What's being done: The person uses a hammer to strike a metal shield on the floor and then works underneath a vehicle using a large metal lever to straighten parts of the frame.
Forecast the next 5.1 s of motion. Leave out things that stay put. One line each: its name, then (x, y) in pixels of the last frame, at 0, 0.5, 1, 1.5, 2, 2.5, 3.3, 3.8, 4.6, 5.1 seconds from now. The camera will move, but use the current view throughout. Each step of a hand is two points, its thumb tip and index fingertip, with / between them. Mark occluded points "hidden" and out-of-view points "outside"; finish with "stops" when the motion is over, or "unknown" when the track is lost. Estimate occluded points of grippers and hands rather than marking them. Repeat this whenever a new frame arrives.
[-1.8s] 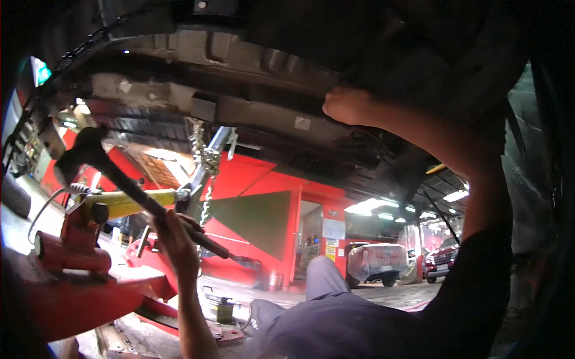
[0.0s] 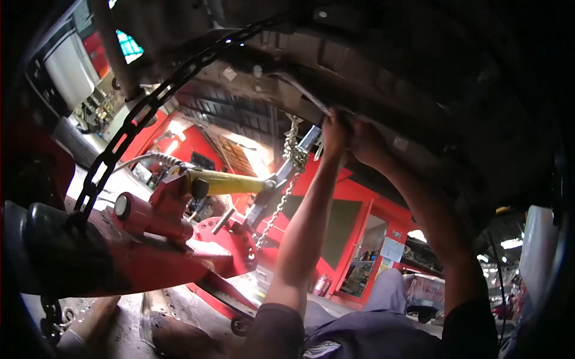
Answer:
long-handled ball-peen hammer: (307, 93) (307, 88) (289, 107) (281, 122) (294, 109) (305, 89) (286, 89) (288, 77) (300, 82) (280, 93)
left hand: (336, 105)/(346, 112) (334, 100)/(343, 104) (335, 114)/(346, 114) (337, 120)/(342, 115) (333, 119)/(344, 114) (332, 98)/(351, 98) (312, 98)/(320, 96) (315, 86)/(329, 94) (325, 87)/(339, 102) (333, 96)/(322, 99)
right hand: (342, 131)/(340, 111) (338, 127)/(336, 109) (341, 142)/(337, 126) (345, 137)/(334, 119) (349, 136)/(346, 119) (351, 117)/(345, 102) (328, 118)/(322, 100) (321, 114)/(319, 103) (334, 121)/(335, 108) (327, 120)/(323, 101)

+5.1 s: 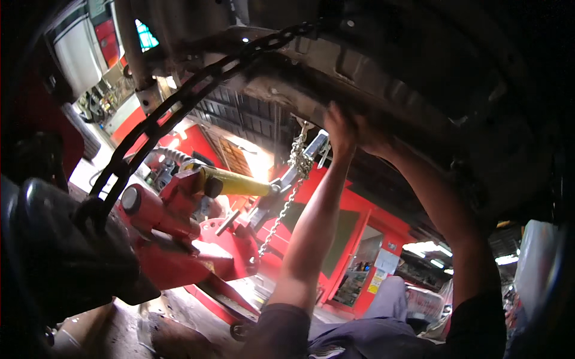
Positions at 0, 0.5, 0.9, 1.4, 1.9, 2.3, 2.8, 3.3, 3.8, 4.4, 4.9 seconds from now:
long-handled ball-peen hammer: (301, 101) (290, 132) (324, 108) (323, 90) (304, 129) (334, 112) (360, 107) (312, 115) (302, 125) (320, 102) (296, 95)
left hand: (351, 107)/(340, 110) (347, 134)/(349, 128) (351, 115)/(363, 122) (358, 105)/(362, 114) (354, 131)/(356, 127) (358, 121)/(369, 127) (381, 118)/(388, 123) (359, 119)/(355, 116) (348, 128)/(351, 123) (359, 110)/(359, 108) (336, 104)/(327, 102)
right hand: (344, 130)/(340, 112) (353, 157)/(350, 138) (366, 144)/(363, 130) (363, 133)/(363, 125) (362, 153)/(358, 136) (372, 146)/(372, 130) (392, 145)/(390, 135) (366, 143)/(364, 128) (363, 149)/(358, 131) (367, 132)/(368, 123) (336, 133)/(336, 123)

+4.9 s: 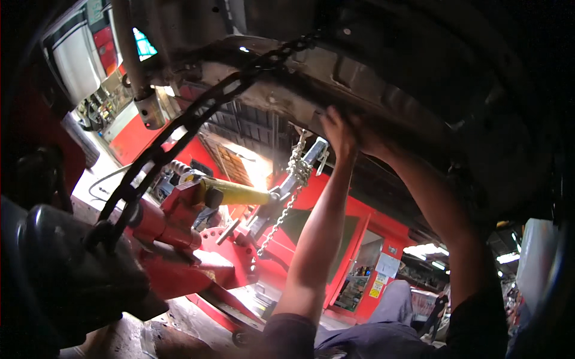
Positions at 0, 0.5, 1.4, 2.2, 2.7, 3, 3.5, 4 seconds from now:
long-handled ball-peen hammer: (296, 102) (280, 125) (265, 136) (303, 112) (298, 139) (347, 109) (331, 160) (329, 185)
left hand: (336, 111)/(327, 108) (333, 130)/(329, 126) (321, 128)/(318, 125) (353, 116)/(352, 119) (349, 141)/(354, 138) (372, 120)/(378, 123) (364, 171)/(353, 169) (357, 201)/(355, 205)
right hand: (336, 139)/(336, 129) (340, 148)/(332, 134) (329, 143)/(322, 130) (360, 140)/(358, 128) (359, 160)/(359, 146) (381, 149)/(380, 145) (376, 198)/(377, 180) (367, 224)/(368, 234)

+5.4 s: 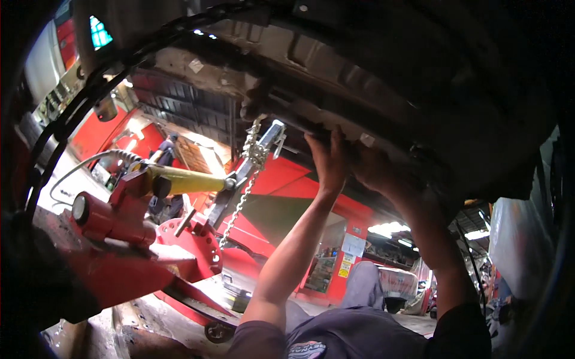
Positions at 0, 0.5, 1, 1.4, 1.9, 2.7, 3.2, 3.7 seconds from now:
long-handled ball-peen hammer: (296, 118) (300, 154) (278, 150) (294, 93) (285, 149) (317, 101) (298, 112) (264, 129)
left hand: (336, 131)/(318, 119) (334, 158)/(318, 145) (324, 145)/(312, 137) (340, 106)/(332, 105) (333, 134)/(328, 127) (353, 109)/(347, 110) (339, 117)/(331, 114) (303, 133)/(308, 128)
right hand: (347, 158)/(349, 146) (343, 184)/(339, 167) (333, 163)/(327, 140) (339, 127)/(342, 119) (337, 144)/(337, 133) (353, 129)/(352, 121) (341, 134)/(337, 122) (310, 141)/(313, 129)

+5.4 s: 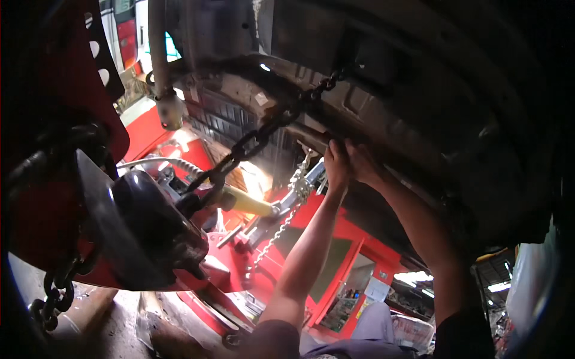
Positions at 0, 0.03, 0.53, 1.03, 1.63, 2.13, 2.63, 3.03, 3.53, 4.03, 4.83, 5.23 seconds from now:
long-handled ball-peen hammer: (305, 133) (301, 138) (311, 109) (275, 130) (289, 153) (311, 152) (335, 151) (351, 141) (354, 162) (347, 199) (381, 174) (348, 216)
left hand: (337, 132)/(346, 136) (333, 139)/(343, 142) (329, 112)/(334, 118) (316, 128)/(320, 127) (332, 152)/(333, 147) (349, 158)/(358, 152) (368, 165)/(370, 163) (379, 154)/(384, 159) (390, 176)/(389, 173) (389, 202)/(389, 196) (396, 207)/(394, 203) (380, 227)/(380, 221)
right hand: (347, 149)/(351, 144) (344, 153)/(347, 146) (338, 136)/(341, 127) (323, 136)/(327, 127) (335, 160)/(340, 150) (357, 166)/(361, 158) (374, 173)/(378, 160) (381, 167)/(383, 158) (387, 184)/(392, 176) (386, 208)/(391, 198) (390, 207)/(393, 204) (374, 230)/(376, 221)

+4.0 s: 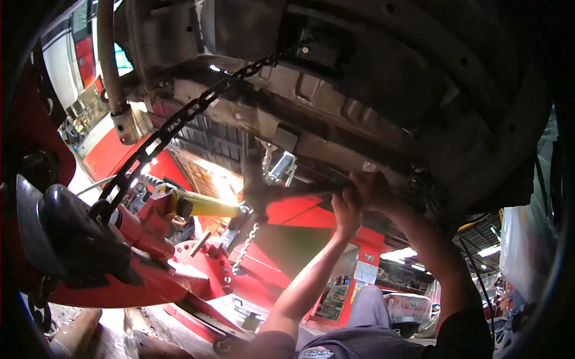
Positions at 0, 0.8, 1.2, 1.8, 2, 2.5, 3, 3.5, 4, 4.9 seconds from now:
long-handled ball-peen hammer: (305, 190) (339, 160) (311, 207) (338, 209) (349, 165) (353, 168) (334, 195) (328, 195) (337, 177) (304, 140)
left hand: (349, 187)/(349, 181) (360, 190)/(357, 187) (345, 213)/(345, 207) (366, 216)/(364, 205) (363, 197)/(361, 192) (366, 201)/(364, 194) (362, 208)/(358, 199) (356, 214)/(355, 208) (360, 206)/(357, 197) (330, 159)/(330, 158)
right hand: (348, 193)/(352, 183) (354, 192)/(357, 188) (339, 217)/(341, 207) (353, 222)/(355, 210) (354, 205)/(359, 197) (357, 208)/(359, 201) (350, 214)/(352, 203) (350, 218)/(353, 213) (354, 216)/(358, 203) (330, 178)/(335, 170)

